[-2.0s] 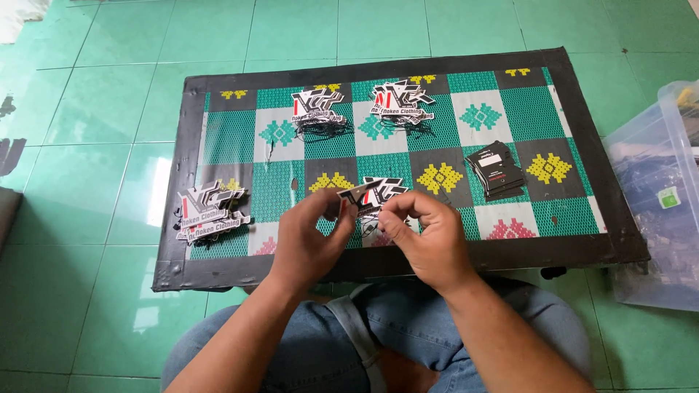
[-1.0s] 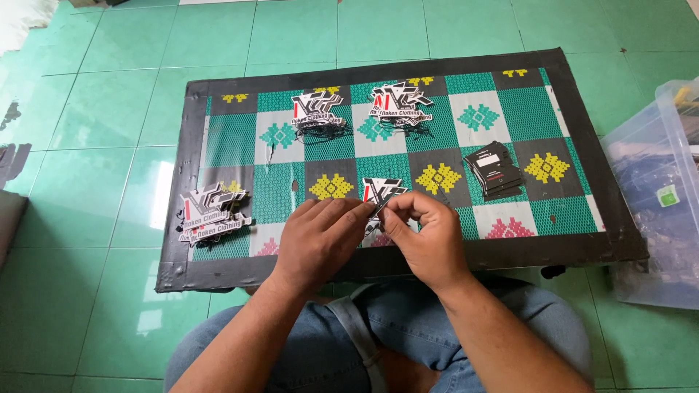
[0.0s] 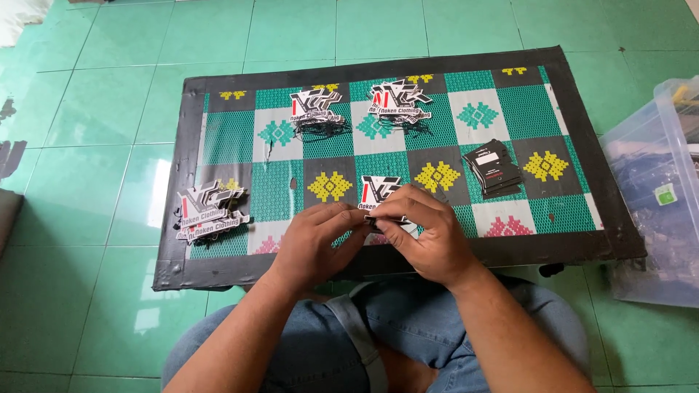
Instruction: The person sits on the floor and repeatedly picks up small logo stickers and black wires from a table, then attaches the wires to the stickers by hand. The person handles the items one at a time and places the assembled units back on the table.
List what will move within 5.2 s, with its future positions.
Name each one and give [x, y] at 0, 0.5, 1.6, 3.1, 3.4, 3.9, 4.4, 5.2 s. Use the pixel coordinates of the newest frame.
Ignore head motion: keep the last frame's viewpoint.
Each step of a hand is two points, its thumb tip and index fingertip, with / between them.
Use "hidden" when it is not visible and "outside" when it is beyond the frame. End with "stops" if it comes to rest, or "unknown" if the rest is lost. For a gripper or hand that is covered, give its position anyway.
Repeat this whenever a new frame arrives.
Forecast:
logo sticker tag: [369, 218] [369, 219] [364, 210] [364, 207] [367, 208] [361, 225] [348, 217] [356, 232]
left hand: [366, 228]/[372, 221] [367, 225]/[369, 220] [343, 207]/[350, 210] [339, 206]/[344, 207] [342, 208]/[346, 207] [348, 221]/[350, 221] [332, 211]/[338, 214] [350, 226]/[352, 227]
right hand: [376, 219]/[371, 213] [379, 213]/[378, 216] [393, 198]/[388, 206] [400, 197]/[399, 203] [405, 196]/[403, 202] [404, 194]/[402, 196] [373, 212]/[367, 211] [367, 226]/[361, 219]

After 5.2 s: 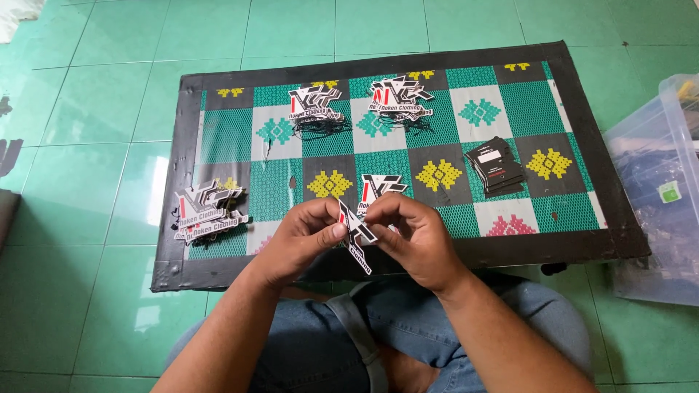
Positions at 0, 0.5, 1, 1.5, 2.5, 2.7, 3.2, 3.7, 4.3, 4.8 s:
logo sticker tag: [356, 231] [350, 220] [338, 229] [349, 235] [360, 235] [361, 231] [363, 217] [357, 208] [184, 181] [200, 205]
left hand: [350, 225]/[352, 227] [340, 213]/[342, 216] [329, 219]/[334, 225] [340, 225]/[346, 228] [352, 227]/[356, 231] [355, 226]/[358, 228] [352, 212]/[356, 215] [344, 202]/[353, 201] [177, 172]/[177, 160] [179, 203]/[176, 197]
right hand: [368, 226]/[362, 219] [355, 232]/[354, 235] [370, 218]/[359, 203] [360, 242]/[350, 211] [356, 235]/[355, 214] [360, 234]/[360, 220] [360, 224]/[359, 222] [353, 229]/[348, 222] [365, 223]/[360, 216] [390, 201]/[386, 196]

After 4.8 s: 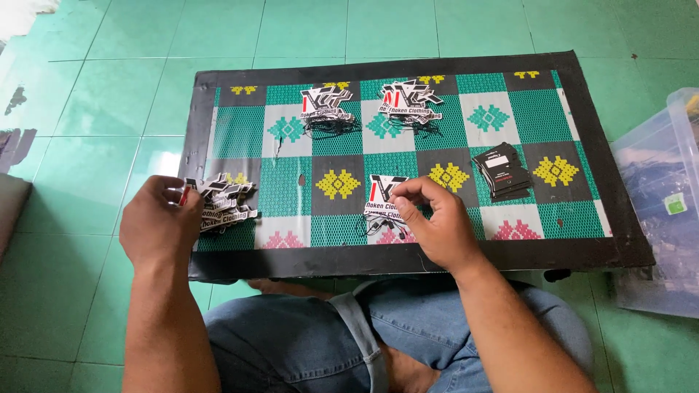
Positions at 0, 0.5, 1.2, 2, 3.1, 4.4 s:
thin black wire loop: hidden hidden hidden [381, 206] [406, 210] [387, 202]
left hand: [189, 195]/[186, 190] [194, 188]/[183, 191] [369, 227]/[364, 223] [351, 206]/[352, 205] [375, 230]/[387, 217] [377, 210]/[382, 203]
right hand: [396, 200]/[392, 195] [412, 195]/[409, 184] [380, 225]/[380, 222] [413, 193]/[405, 189] [427, 185]/[426, 181] [388, 210]/[382, 211]

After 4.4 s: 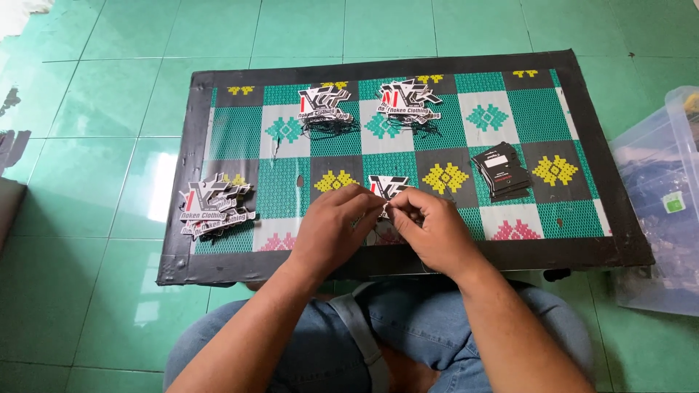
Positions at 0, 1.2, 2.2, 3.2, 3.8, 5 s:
logo sticker tag: [388, 190] [368, 182] [381, 197] [384, 205] [386, 207] [375, 198]
thin black wire loop: [388, 204] [400, 197] [392, 202] [393, 204] hidden [393, 205]
left hand: [377, 212]/[383, 205] [374, 198]/[374, 171] [378, 206]/[384, 192] [381, 213]/[390, 202] [384, 220]/[387, 200] [371, 199]/[370, 201]
right hand: [389, 212]/[383, 213] [407, 196]/[402, 201] [394, 204]/[391, 209] [392, 205]/[399, 208] [393, 205]/[402, 196] [406, 205]/[394, 200]

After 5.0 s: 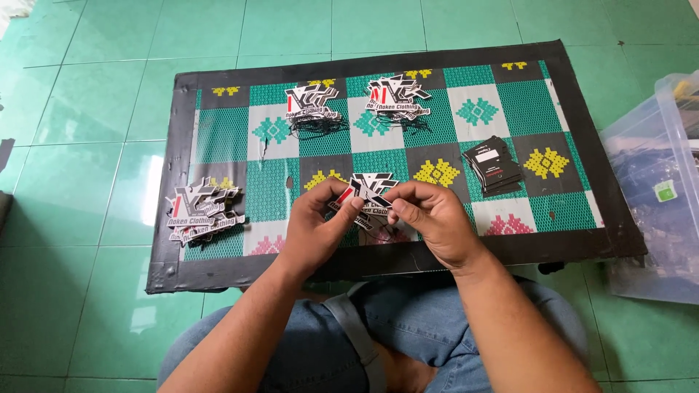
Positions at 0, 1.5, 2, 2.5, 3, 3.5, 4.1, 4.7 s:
logo sticker tag: [364, 198] [360, 201] [360, 203] [358, 202] [349, 194] [349, 193] [355, 196] [362, 205]
thin black wire loop: [383, 203] hidden hidden hidden [368, 213] [371, 208] [384, 200] [395, 195]
left hand: [360, 198]/[360, 200] [350, 200]/[355, 199] [357, 203]/[360, 203] [350, 199]/[353, 200] [340, 189]/[344, 190] [337, 190]/[341, 190] [342, 194]/[345, 193] [351, 207]/[352, 205]
right hand: [396, 203]/[385, 198] [377, 208]/[366, 206] [381, 210]/[372, 213] [377, 209]/[368, 210] [376, 210]/[372, 212] [381, 205]/[377, 207] [399, 197]/[395, 199] [422, 186]/[417, 187]

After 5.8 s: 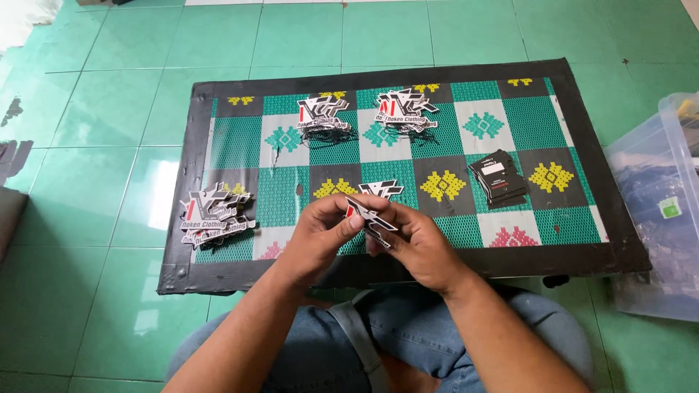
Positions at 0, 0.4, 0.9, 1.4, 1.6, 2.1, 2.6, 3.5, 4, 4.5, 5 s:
logo sticker tag: [370, 219] [366, 213] [367, 210] [370, 212] [378, 219] [380, 219] [388, 215] [377, 232] [290, 195] [197, 205] [209, 209]
left hand: [364, 219]/[368, 222] [367, 214]/[368, 209] [365, 212]/[362, 205] [369, 215]/[368, 207] [375, 228]/[375, 219] [381, 234]/[381, 219] [381, 236]/[382, 222] [386, 251]/[388, 208] [292, 205]/[294, 189] [187, 206]/[168, 188] [195, 206]/[175, 197]
right hand: [371, 233]/[366, 223] [364, 240]/[358, 224] [365, 248]/[361, 228] [376, 228]/[370, 217] [386, 223]/[380, 215] [403, 211]/[397, 211] [409, 206]/[403, 205] [384, 224]/[383, 222] [391, 219]/[384, 211] [393, 214]/[387, 210] [399, 206]/[393, 202]

